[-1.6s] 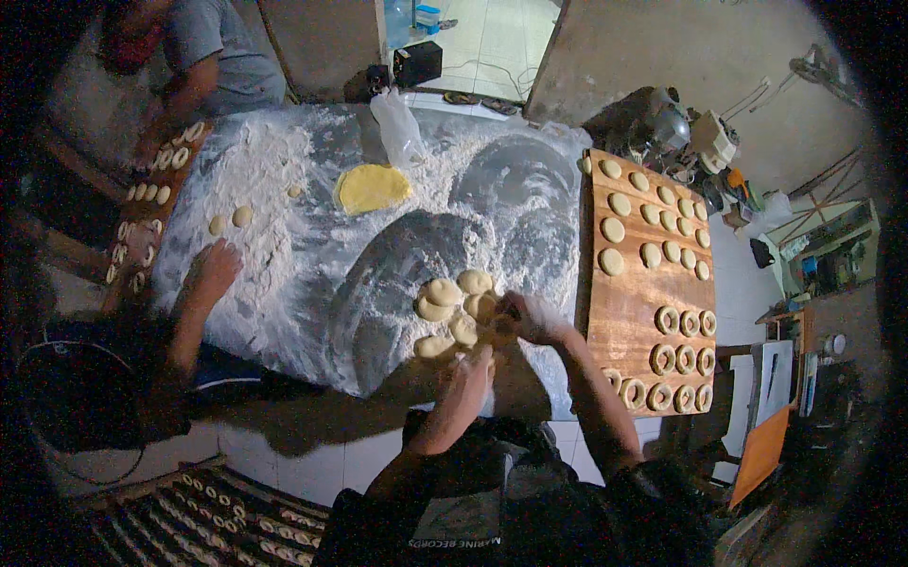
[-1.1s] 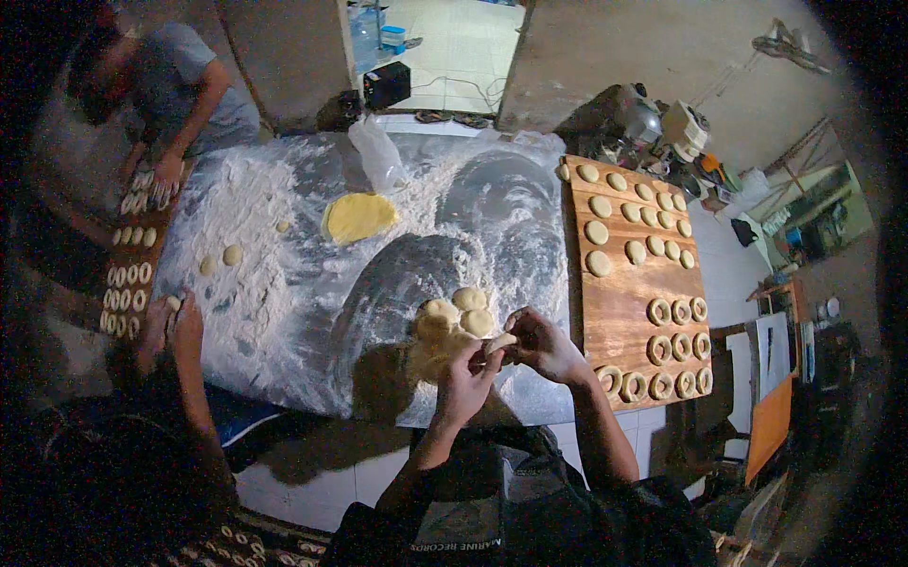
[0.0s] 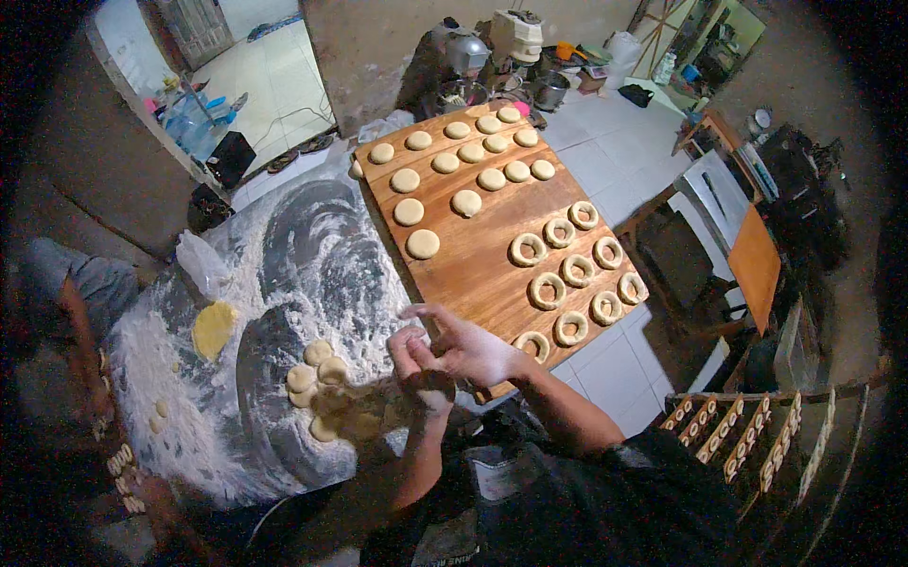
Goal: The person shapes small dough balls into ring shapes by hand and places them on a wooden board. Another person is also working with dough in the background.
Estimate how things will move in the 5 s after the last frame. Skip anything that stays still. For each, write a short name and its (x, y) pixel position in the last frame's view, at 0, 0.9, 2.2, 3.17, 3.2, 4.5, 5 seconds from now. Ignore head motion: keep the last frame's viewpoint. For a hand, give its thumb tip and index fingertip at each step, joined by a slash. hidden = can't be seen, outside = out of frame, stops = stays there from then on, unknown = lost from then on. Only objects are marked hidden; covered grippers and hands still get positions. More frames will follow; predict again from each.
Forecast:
dough piece shaped into a ring: (430, 354) (507, 302) stops
dough piece shaped into a ring: (332, 370) (332, 370) (307, 404) (442, 335) (460, 332) (467, 321) (467, 321)
dough piece shaped into a ring: (423, 244) (423, 244) (423, 244) (423, 244) (423, 244) (418, 241) (347, 353)
left hand: (414, 345)/(416, 332) (493, 324)/(467, 285) (324, 404)/(302, 392) (409, 329)/(407, 321) (418, 323)/(415, 316) (405, 314)/(375, 299) (341, 398)/(325, 392)
right hand: (456, 326)/(433, 311) (519, 292)/(514, 259) (325, 407)/(304, 371) (438, 324)/(411, 308) (457, 309)/(422, 296) (411, 252)/(411, 235) (359, 371)/(348, 350)

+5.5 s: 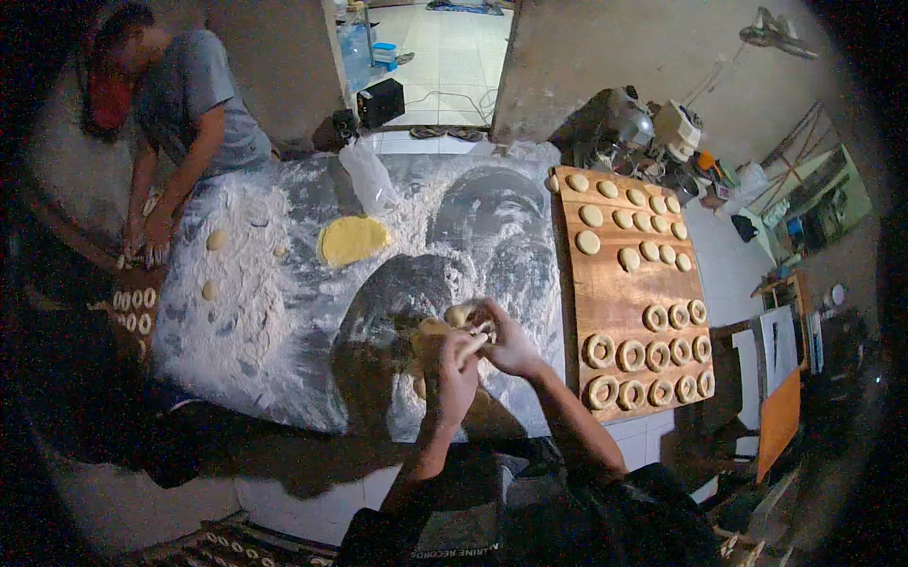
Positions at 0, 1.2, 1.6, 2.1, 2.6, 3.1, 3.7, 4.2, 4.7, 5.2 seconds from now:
dough piece shaped into a ring: (472, 344) (639, 324) (628, 316) stops
dough piece shaped into a ring: (629, 258) (629, 258) (629, 258) (629, 258) (502, 304) (484, 320) (502, 352) (594, 322) (635, 297) (593, 311)
dough piece shaped into a ring: (587, 242) (587, 242) (587, 242) (587, 240) (507, 346) (492, 350) stops
left hand: (471, 358)/(464, 334) (641, 298)/(638, 289) (621, 283)/(602, 257) (586, 254)/(572, 235) (499, 342)/(493, 326) (484, 333)/(466, 324) (489, 345)/(467, 316) (556, 305)/(559, 301) (611, 283)/(601, 279) (567, 314)/(558, 274)
right hand: (475, 343)/(468, 311) (671, 291)/(649, 281) (635, 288)/(651, 268) (621, 273)/(626, 273) (519, 307)/(508, 294) (495, 326)/(490, 296) (526, 317)/(501, 305) (585, 307)/(568, 296) (627, 280)/(609, 264) (584, 304)/(590, 266)

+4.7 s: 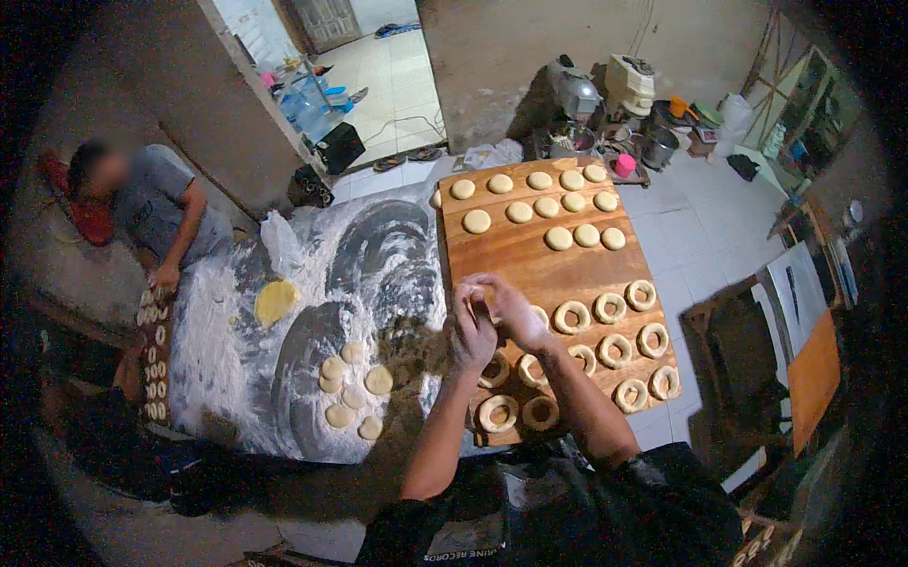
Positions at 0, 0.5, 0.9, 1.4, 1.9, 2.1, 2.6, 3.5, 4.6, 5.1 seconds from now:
dough piece shaped into a ring: (485, 312) (483, 326) stops
dough piece shaped into a ring: (377, 378) (377, 378) (371, 372) (334, 408) (328, 415) (342, 389) (466, 314) (477, 280) stops
dough piece shaped into a ring: (353, 352) (353, 352) (353, 352) (353, 352) (353, 352) (353, 352) (353, 352) (353, 352) (329, 377) (386, 361)
left hand: (477, 297)/(476, 293) (470, 331)/(452, 292) (389, 391)/(375, 382) (362, 405)/(357, 396) (348, 396)/(342, 382) (366, 381)/(366, 370) (444, 297)/(447, 293) (468, 292)/(447, 257) (331, 378)/(311, 364) (372, 359)/(376, 344)
right hand: (488, 292)/(477, 275) (494, 316)/(490, 275) (399, 372)/(385, 350) (364, 395)/(359, 366) (351, 390)/(345, 365) (357, 369)/(355, 352) (490, 299)/(451, 278) (482, 283)/(485, 244) (327, 377)/(318, 357) (374, 343)/(370, 318)

